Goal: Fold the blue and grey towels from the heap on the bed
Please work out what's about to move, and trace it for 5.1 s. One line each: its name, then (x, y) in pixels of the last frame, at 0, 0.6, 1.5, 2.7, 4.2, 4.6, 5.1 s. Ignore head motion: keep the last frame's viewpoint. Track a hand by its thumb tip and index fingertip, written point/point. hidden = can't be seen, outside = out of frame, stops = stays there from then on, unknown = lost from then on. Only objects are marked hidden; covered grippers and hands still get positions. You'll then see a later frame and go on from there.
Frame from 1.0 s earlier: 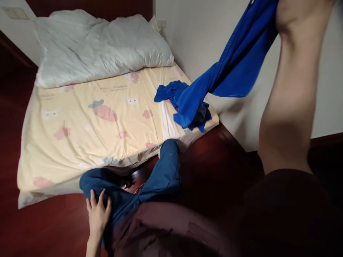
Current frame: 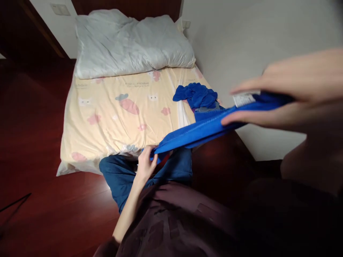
blue towel: (212, 126) (181, 166) (147, 125) (139, 138) (138, 125) stops
left hand: (155, 152)/(157, 149) (133, 177)/(137, 179) (51, 128)/(52, 130) (33, 131)/(42, 130) (93, 150)/(97, 149) (104, 140)/(106, 139) (135, 130)/(134, 125)

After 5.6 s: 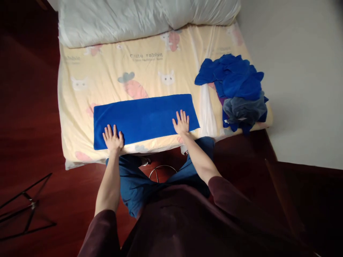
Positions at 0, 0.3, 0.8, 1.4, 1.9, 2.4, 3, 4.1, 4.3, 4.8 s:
left hand: (121, 133)/(114, 125) (111, 138)/(103, 130) (111, 137)/(104, 130) (176, 115)/(174, 105) (146, 110)/(141, 102) (111, 109)/(103, 105) (119, 132)/(113, 125) stops
right hand: (174, 119)/(177, 111) (190, 119)/(193, 112) (190, 119)/(193, 112) (190, 120)/(193, 112) (190, 120)/(193, 112) (190, 120)/(193, 112) (190, 119)/(192, 112) (154, 107)/(154, 99) (170, 102)/(171, 95) (185, 96)/(187, 90)

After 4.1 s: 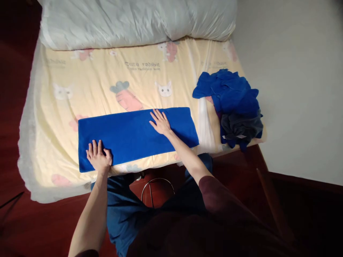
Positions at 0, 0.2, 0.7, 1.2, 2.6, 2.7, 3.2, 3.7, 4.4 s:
left hand: (107, 149)/(101, 140) (107, 149)/(101, 140) (107, 149)/(101, 139) (106, 149)/(101, 140) (154, 161)/(154, 160) (153, 160)/(153, 158) (150, 157)/(154, 154) (150, 156)/(151, 164) (150, 156)/(152, 165)
right hand: (151, 121)/(151, 112) (168, 116)/(169, 107) (184, 110)/(185, 102) (183, 116)/(185, 109) (204, 171)/(205, 160) (204, 171)/(205, 160) (195, 151)/(191, 146) (142, 111)/(141, 110) (139, 110)/(139, 110)

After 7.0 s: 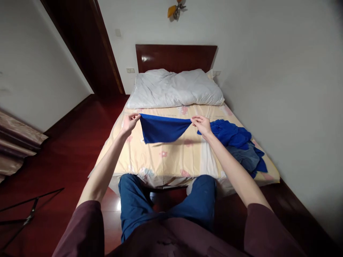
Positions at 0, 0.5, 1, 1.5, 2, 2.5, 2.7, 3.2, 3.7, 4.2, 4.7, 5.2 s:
blue towel: (163, 128) (163, 149) (163, 150) (163, 154) (163, 154) (163, 154) (163, 154) (163, 155) (163, 149) stops
left hand: (141, 115)/(140, 117) (150, 161)/(147, 164) (147, 161)/(146, 165) (145, 170)/(144, 171) (149, 154)/(146, 159) (150, 136)/(150, 139) (149, 136)/(149, 137) (151, 138)/(151, 137) (151, 132)/(151, 132) (153, 130)/(152, 129) (161, 138)/(159, 135) (156, 162)/(156, 155)
right hand: (189, 118)/(192, 119) (177, 161)/(179, 163) (180, 164)/(181, 165) (180, 170)/(182, 171) (176, 156)/(181, 160) (173, 138)/(174, 140) (174, 138)/(174, 139) (174, 138)/(174, 137) (174, 132)/(174, 133) (174, 127)/(175, 128) (166, 138)/(167, 134) (170, 159)/(170, 153)

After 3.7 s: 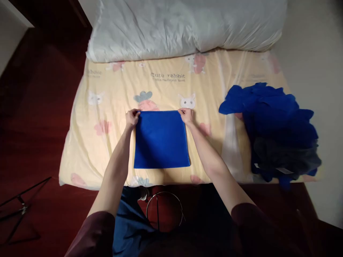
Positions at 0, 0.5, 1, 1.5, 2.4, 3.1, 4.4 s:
left hand: (140, 112)/(140, 112) (143, 109)/(140, 106) (157, 126)/(153, 117) (151, 169)/(151, 157) (139, 170)/(144, 161) (136, 178)/(144, 173) (137, 168)/(137, 165)
right hand: (178, 109)/(178, 111) (180, 103)/(180, 102) (165, 124)/(167, 115) (173, 162)/(173, 150) (187, 167)/(182, 158) (192, 178)/(185, 172) (190, 166)/(189, 162)

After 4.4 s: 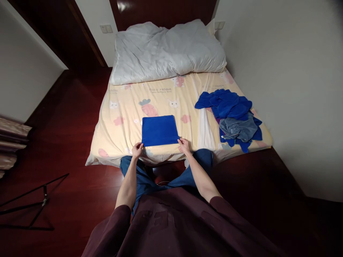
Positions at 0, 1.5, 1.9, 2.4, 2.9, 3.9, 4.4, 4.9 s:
blue towel: (160, 131) (160, 134) (160, 136) (161, 135) (161, 135) (161, 134) (160, 140) (160, 139)
left hand: (143, 143)/(142, 144) (143, 148)/(148, 142) (142, 149)/(146, 144) (144, 146)/(144, 146) (143, 144)/(143, 145) (147, 146)/(150, 140) (143, 155)/(148, 148) (143, 148)/(143, 146)
right hand: (177, 138)/(178, 140) (177, 146)/(172, 142) (180, 149)/(175, 143) (179, 144)/(180, 146) (179, 139)/(179, 142) (178, 143)/(172, 138) (181, 150)/(175, 144) unknown

